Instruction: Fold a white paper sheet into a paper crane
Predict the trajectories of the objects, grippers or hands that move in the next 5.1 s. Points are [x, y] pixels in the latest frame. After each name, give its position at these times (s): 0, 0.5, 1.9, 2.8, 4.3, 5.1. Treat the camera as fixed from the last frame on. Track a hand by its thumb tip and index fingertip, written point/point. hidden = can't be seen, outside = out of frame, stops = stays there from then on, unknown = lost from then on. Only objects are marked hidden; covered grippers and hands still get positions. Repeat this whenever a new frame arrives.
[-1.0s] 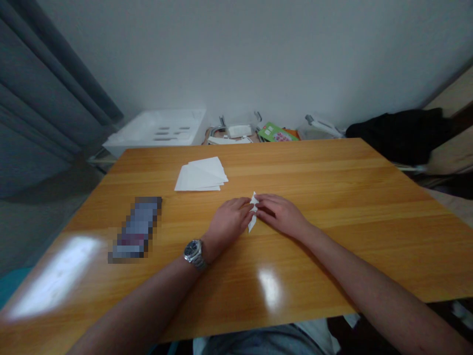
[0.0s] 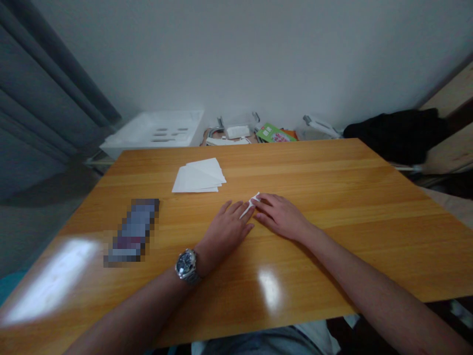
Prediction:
folded white paper crane: [251, 204] [250, 207] [253, 206] [254, 206] [254, 213] [251, 215]
left hand: [252, 225]/[256, 210] [252, 227]/[256, 211] [253, 227]/[257, 212] [254, 222]/[255, 212] [246, 217]/[254, 213] [246, 215]/[249, 209]
right hand: [256, 216]/[251, 203] [254, 218]/[250, 202] [258, 213]/[253, 192] [259, 216]/[254, 199] [259, 208]/[255, 207] [258, 215]/[250, 214]

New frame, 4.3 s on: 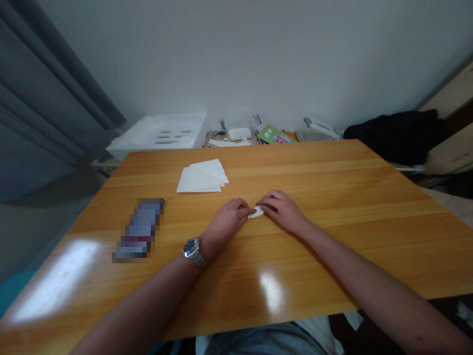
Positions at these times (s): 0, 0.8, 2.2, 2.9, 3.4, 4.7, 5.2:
folded white paper crane: [256, 212] [253, 214] [254, 210] [253, 208] [252, 202] [251, 207] [252, 207]
left hand: [249, 216]/[256, 212] [248, 214]/[252, 208] [251, 214]/[253, 212] [250, 212]/[252, 210] [256, 217]/[257, 212] [251, 206]/[248, 202] [249, 209]/[249, 207]
right hand: [261, 207]/[257, 207] [260, 215]/[253, 213] stops

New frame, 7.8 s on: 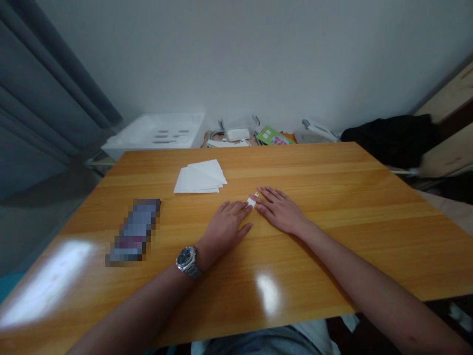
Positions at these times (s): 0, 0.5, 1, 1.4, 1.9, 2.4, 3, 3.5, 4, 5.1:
folded white paper crane: [252, 202] [253, 201] [253, 206] [251, 211] stops
left hand: [252, 224]/[253, 209] [253, 225]/[255, 209] [248, 220]/[252, 211] [248, 216]/[248, 210] [246, 215]/[248, 211] [245, 215]/[247, 213] [246, 212]/[246, 214] stops
right hand: [258, 209]/[251, 197] [260, 205]/[256, 191] [259, 212]/[252, 206] [257, 215]/[253, 213] [257, 215]/[254, 214] [256, 216]/[254, 214] [255, 216]/[254, 213] [255, 215]/[255, 218] [255, 214]/[255, 213] [258, 214]/[257, 217]

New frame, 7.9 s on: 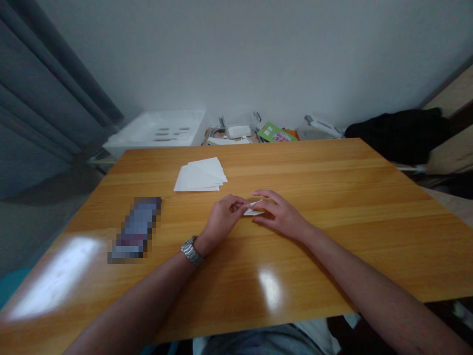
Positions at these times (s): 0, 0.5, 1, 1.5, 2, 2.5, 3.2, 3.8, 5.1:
left hand: [248, 206]/[246, 207] [249, 210]/[250, 210] [249, 213]/[249, 214] [256, 228]/[257, 216] [257, 229]/[257, 215] [258, 229]/[256, 212] [257, 230]/[256, 212] [253, 217]/[255, 211] [248, 213]/[250, 202]
right hand: [256, 218]/[250, 210] [259, 208]/[258, 210] [259, 211]/[257, 213] [262, 212]/[255, 210] [261, 220]/[253, 204] [261, 222]/[252, 206] [265, 212]/[259, 196] [258, 213]/[254, 206] [256, 210]/[255, 206]

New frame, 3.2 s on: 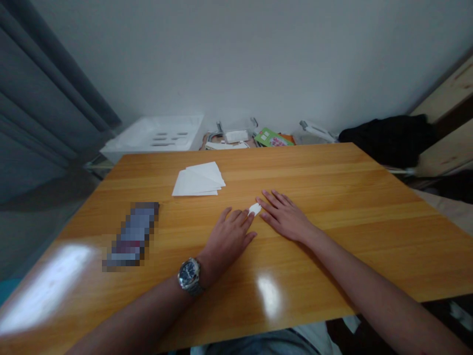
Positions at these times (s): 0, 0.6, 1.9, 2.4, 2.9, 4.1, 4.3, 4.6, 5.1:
folded white paper crane: [255, 209] [250, 209] [249, 210] [250, 210] [249, 212] [249, 217] stops
left hand: [255, 234]/[255, 216] [252, 221]/[254, 215] [246, 217]/[248, 206] [248, 216]/[249, 209] [247, 217]/[247, 214] [244, 228]/[248, 221] [248, 234]/[250, 222] stops
right hand: [263, 215]/[258, 200] [257, 217]/[252, 210] [254, 214]/[254, 210] [253, 215]/[253, 211] [254, 217]/[253, 214] [256, 227]/[251, 222] stops

